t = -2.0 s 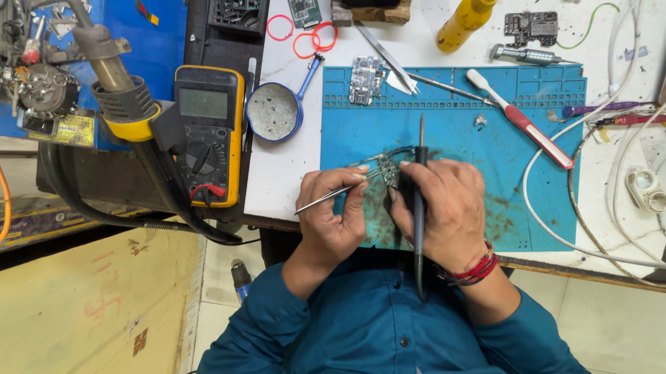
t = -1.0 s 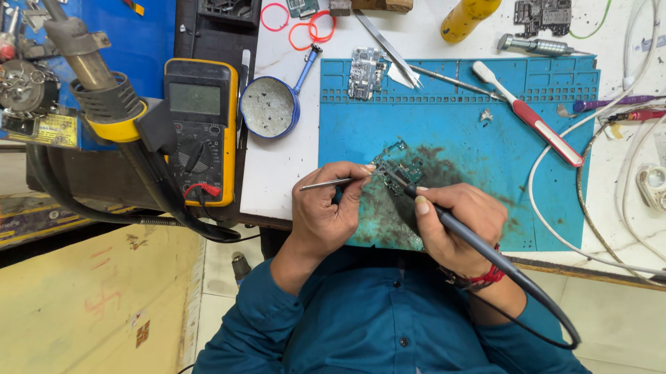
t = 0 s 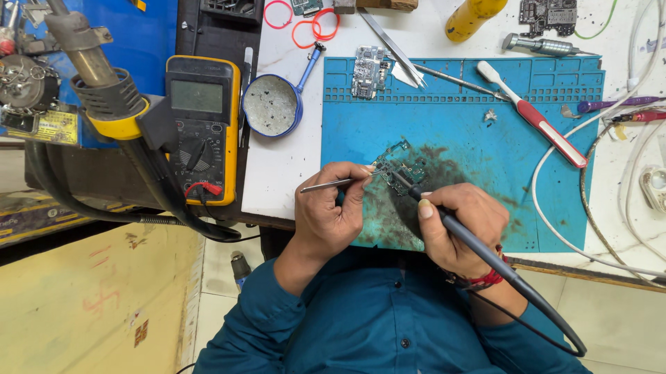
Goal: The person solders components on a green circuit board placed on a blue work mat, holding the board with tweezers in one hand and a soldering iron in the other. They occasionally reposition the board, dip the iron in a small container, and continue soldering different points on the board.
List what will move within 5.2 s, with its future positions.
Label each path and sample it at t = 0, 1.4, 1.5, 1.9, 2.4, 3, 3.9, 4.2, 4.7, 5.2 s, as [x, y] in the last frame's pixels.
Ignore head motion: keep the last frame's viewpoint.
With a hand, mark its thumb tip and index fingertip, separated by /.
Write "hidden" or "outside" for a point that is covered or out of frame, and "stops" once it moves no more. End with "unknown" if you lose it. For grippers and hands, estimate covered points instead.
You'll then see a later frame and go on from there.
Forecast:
right hand: [424, 198]/[433, 200] [425, 194]/[432, 197] [426, 195]/[433, 197] [423, 195]/[432, 197] [423, 195]/[432, 197] [422, 197]/[431, 196] [424, 197]/[432, 198] [425, 195]/[433, 195] [427, 196]/[444, 185] [429, 196]/[436, 199]

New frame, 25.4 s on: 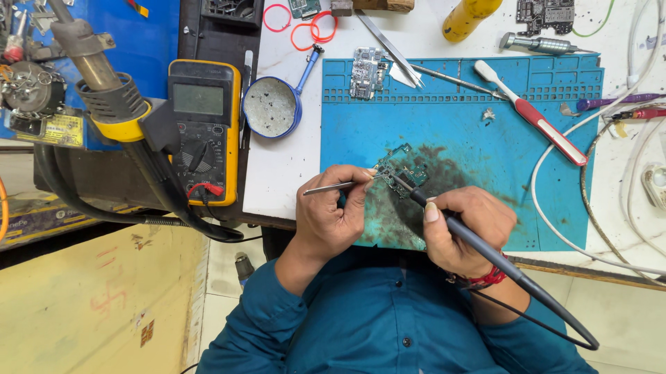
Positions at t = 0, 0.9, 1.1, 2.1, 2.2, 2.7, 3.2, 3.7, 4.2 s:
black soldering iron: [462, 232] [461, 232] [464, 230] [463, 227] [460, 228] [464, 230] [469, 232] [427, 204] [461, 205]
left hand: [369, 178]/[364, 174] [368, 179]/[364, 174] [368, 180]/[364, 175] [369, 179]/[364, 174] [367, 179]/[363, 174] [368, 180]/[364, 174] [369, 179]/[363, 175] [364, 170]/[356, 163] [375, 174]/[367, 169]
right hand: [430, 200]/[439, 206] [431, 200]/[439, 204] [430, 200]/[439, 204] [431, 197]/[438, 202] [429, 198]/[436, 201] [431, 199]/[440, 203] [435, 199]/[443, 204] [405, 192]/[411, 160] [437, 190]/[467, 163]

